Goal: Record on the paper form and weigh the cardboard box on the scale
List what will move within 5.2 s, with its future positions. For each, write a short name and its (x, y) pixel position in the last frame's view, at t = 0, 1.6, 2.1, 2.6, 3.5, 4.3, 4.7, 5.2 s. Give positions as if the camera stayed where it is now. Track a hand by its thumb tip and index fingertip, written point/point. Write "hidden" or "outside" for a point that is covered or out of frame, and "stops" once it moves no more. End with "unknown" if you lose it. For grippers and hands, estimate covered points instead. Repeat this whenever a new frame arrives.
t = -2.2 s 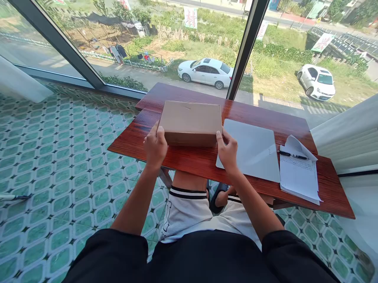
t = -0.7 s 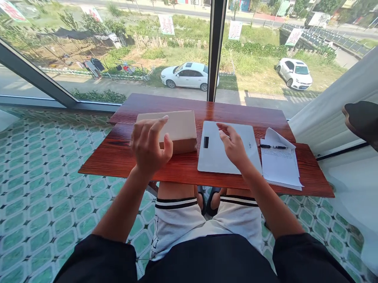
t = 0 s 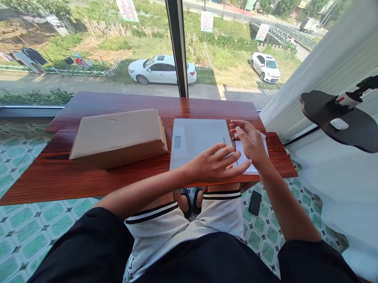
left hand: (234, 165)/(249, 163) (253, 186)/(260, 181) stops
right hand: (237, 127)/(230, 123) (256, 136)/(261, 141) (267, 136)/(257, 132) (246, 137)/(244, 145) (241, 139)/(245, 148) stops

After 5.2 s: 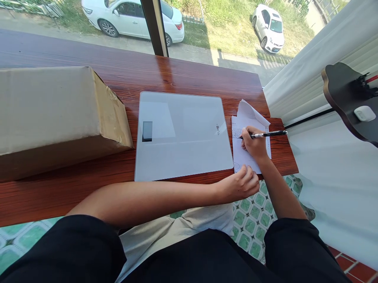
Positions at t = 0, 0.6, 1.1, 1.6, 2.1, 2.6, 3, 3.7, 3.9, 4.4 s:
black pen: (264, 134) (272, 137) (256, 124) (247, 124) (247, 122) (244, 121) (243, 117) (242, 116) (243, 117) (246, 118)
left hand: (251, 186)/(257, 179) (250, 187)/(257, 180) (250, 187)/(258, 180) (249, 188)/(257, 180) (247, 188)/(256, 181) (245, 190)/(258, 189) (238, 195)/(250, 196) (169, 183)/(180, 180) (119, 183)/(132, 175) outside
right hand: (243, 129)/(243, 139) (254, 124)/(250, 133) (263, 126)/(266, 120) (255, 129)/(256, 122) (252, 129)/(253, 122) (253, 126)/(252, 122) (253, 125)/(252, 127) (251, 126)/(251, 129) (250, 127)/(252, 131) (208, 122)/(212, 116)

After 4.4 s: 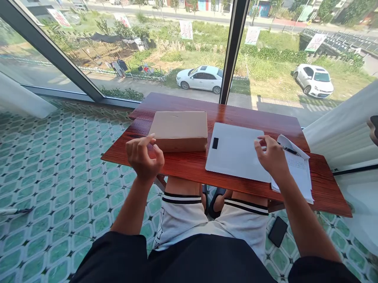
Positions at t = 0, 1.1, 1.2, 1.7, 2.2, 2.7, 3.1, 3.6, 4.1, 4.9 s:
brown cardboard box: (179, 130) (179, 130) (178, 130) (177, 129) (177, 123) (193, 121) (215, 120) (240, 126) (252, 133) (251, 136)
left hand: (156, 148)/(154, 135) (151, 135)/(152, 130) (151, 135)/(153, 129) (149, 134)/(151, 129) (146, 131)/(145, 124) (162, 128)/(164, 120) (185, 125)/(185, 118) (212, 129)/(211, 121) (226, 134)/(222, 126) (229, 136)/(224, 130)
right hand: (256, 142)/(257, 139) (201, 133)/(202, 126) (201, 133)/(202, 126) (201, 132)/(199, 126) (204, 129)/(202, 121) (223, 128)/(220, 121) (246, 129)/(240, 125) (273, 136)/(263, 130) (285, 142)/(273, 138) (283, 144)/(271, 143)

